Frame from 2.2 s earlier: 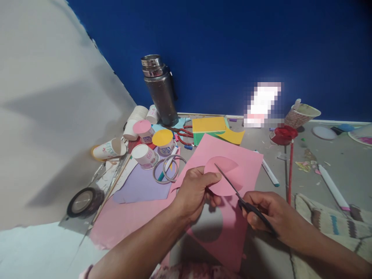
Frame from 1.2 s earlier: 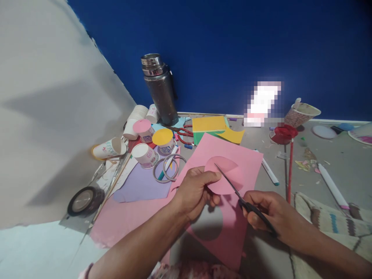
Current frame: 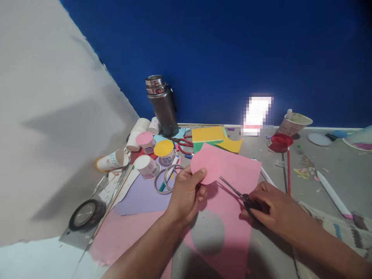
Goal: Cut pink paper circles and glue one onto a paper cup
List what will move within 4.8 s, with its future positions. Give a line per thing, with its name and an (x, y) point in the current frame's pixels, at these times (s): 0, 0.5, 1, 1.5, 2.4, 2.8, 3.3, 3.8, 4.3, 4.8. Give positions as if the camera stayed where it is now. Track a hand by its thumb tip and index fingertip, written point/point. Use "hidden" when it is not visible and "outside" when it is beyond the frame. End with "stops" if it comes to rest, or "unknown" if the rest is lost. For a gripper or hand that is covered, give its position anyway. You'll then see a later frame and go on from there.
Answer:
pink paper circle: (205, 167) (238, 198) (239, 200) (242, 206) (236, 205) (244, 202) (242, 209) (242, 214) (244, 222) (244, 222)
black-handled scissors: (243, 198) (239, 196) (235, 194) stops
left hand: (211, 168)/(206, 172) (241, 198)/(231, 192) (249, 203)/(243, 193) (252, 216)/(242, 199) (237, 194)/(230, 195) (241, 198)/(233, 197) (237, 197)/(232, 200) (239, 200)/(236, 200) (239, 205)/(235, 209) (242, 207)/(239, 211)
right hand: (245, 207)/(251, 209) (248, 197)/(255, 213) (246, 200)/(256, 214) (249, 203)/(262, 216) (248, 210)/(256, 215) (249, 196)/(257, 205) (247, 197)/(251, 207) (246, 203)/(249, 211) stops

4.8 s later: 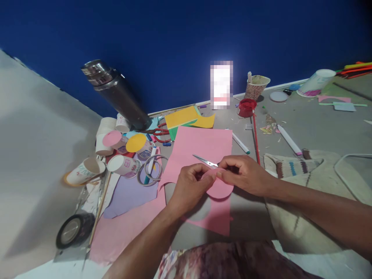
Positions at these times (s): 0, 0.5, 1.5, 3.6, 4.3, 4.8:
pink paper circle: (220, 186) (215, 179) (203, 165) (201, 169) (201, 169) (191, 161)
left hand: (216, 175)/(215, 179) (210, 171)/(209, 178) (201, 161)/(196, 162) (202, 161)/(194, 166) (202, 161)/(194, 166) (193, 155)/(187, 158)
right hand: (218, 171)/(222, 177) (220, 163)/(224, 173) (247, 134)/(245, 140) (256, 125)/(249, 123) (240, 143)/(236, 139) (237, 140)/(239, 138)

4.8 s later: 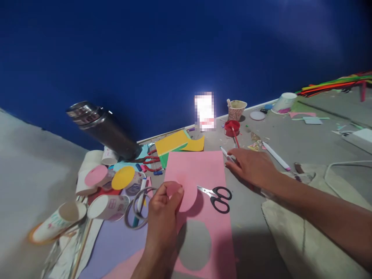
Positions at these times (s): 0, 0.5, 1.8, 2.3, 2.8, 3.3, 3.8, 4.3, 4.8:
pink paper circle: (184, 195) (181, 192) (213, 220) (215, 222) (212, 214) (191, 194) (193, 201) (193, 202) (189, 205)
white glue stick: hidden hidden hidden (197, 169) (204, 161) (205, 173) (199, 188) (200, 191) (199, 194)
pink paper sheet with circular cutouts: (199, 198) (199, 198) (199, 198) (192, 197) (198, 216) stops
left hand: (185, 187)/(180, 190) (182, 187)/(179, 192) (207, 215)/(211, 213) (209, 216)/(212, 218) (207, 209)/(205, 206) (189, 192)/(183, 194) (188, 192)/(183, 196) (194, 193)/(190, 180) (194, 192)/(192, 187)
right hand: (229, 162)/(231, 159) (267, 134)/(281, 140) (205, 165)/(206, 156) (201, 181)/(206, 189) (208, 163)/(211, 163) (208, 173)/(206, 168) (201, 191)/(196, 186) (201, 194)/(197, 188) (199, 199)/(196, 192)

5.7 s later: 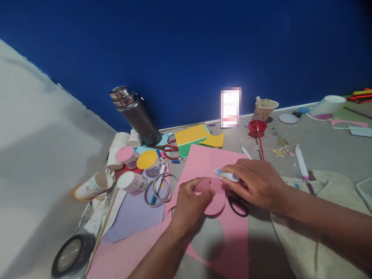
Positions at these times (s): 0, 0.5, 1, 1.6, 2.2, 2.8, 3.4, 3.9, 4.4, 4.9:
pink paper circle: (212, 197) (211, 196) (211, 195) (210, 194) (209, 193) (209, 193) (211, 197) (212, 198) (208, 188) (212, 190)
white glue stick: (227, 176) (223, 187) (231, 181) (233, 171) (231, 176) (232, 175) (224, 189) (225, 188) (231, 188) (237, 188)
left hand: (215, 189)/(216, 184) (213, 190)/(218, 188) (215, 188)/(213, 188) (217, 188)/(214, 183) (216, 186)/(214, 180) (219, 188)/(216, 179) (217, 189)/(216, 186) (219, 191)/(216, 190) (212, 182)/(205, 172) (214, 182)/(207, 175)
right hand: (224, 178)/(223, 172) (220, 191)/(219, 186) (227, 184)/(225, 177) (230, 177)/(228, 170) (227, 181)/(226, 175) (227, 180)/(226, 172) (223, 193)/(221, 186) (223, 187)/(223, 182) unknown

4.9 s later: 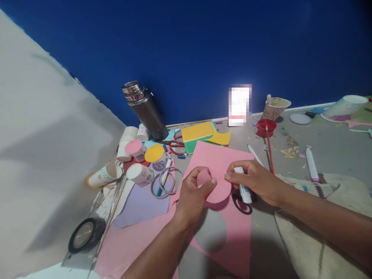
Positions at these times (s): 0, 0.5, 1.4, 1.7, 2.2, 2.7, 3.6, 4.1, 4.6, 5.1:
pink paper circle: (217, 186) (220, 186) (222, 194) (225, 199) (226, 201) (223, 197) (223, 194) (223, 186) (223, 179) (217, 179)
white glue stick: (242, 184) (245, 182) (248, 185) (246, 186) (244, 181) (244, 179) (243, 183) (246, 178) (254, 185) (250, 187)
left hand: (220, 178)/(212, 172) (219, 179)/(208, 173) (221, 182)/(216, 186) (222, 187)/(216, 193) (225, 192)/(223, 193) (222, 188)/(217, 199) (217, 179)/(221, 182) (217, 180)/(214, 195) unknown
right hand: (221, 179)/(230, 182) (228, 179)/(232, 181) (231, 183)/(234, 188) (228, 185)/(231, 189) (229, 186)/(232, 191) (228, 182)/(230, 187) (228, 187)/(237, 193) (229, 181)/(239, 186) (230, 182)/(239, 186) (227, 183)/(234, 185)

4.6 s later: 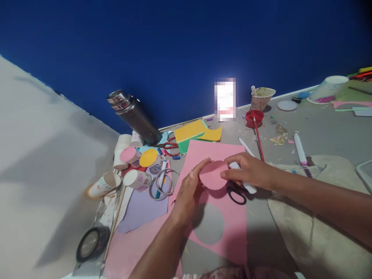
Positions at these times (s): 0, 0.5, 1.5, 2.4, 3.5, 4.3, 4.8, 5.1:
pink paper circle: (214, 175) (208, 175) (207, 179) (209, 180) (216, 182) (216, 186) (214, 192) (217, 195)
white glue stick: (242, 177) (237, 179) (225, 143) (221, 159) stops
right hand: (221, 176)/(230, 179) (217, 178)/(225, 179) (228, 146)/(223, 145) (224, 159)/(222, 156) (225, 178)/(214, 175) (219, 183)/(218, 184) (219, 181)/(227, 189) (218, 182)/(225, 191)

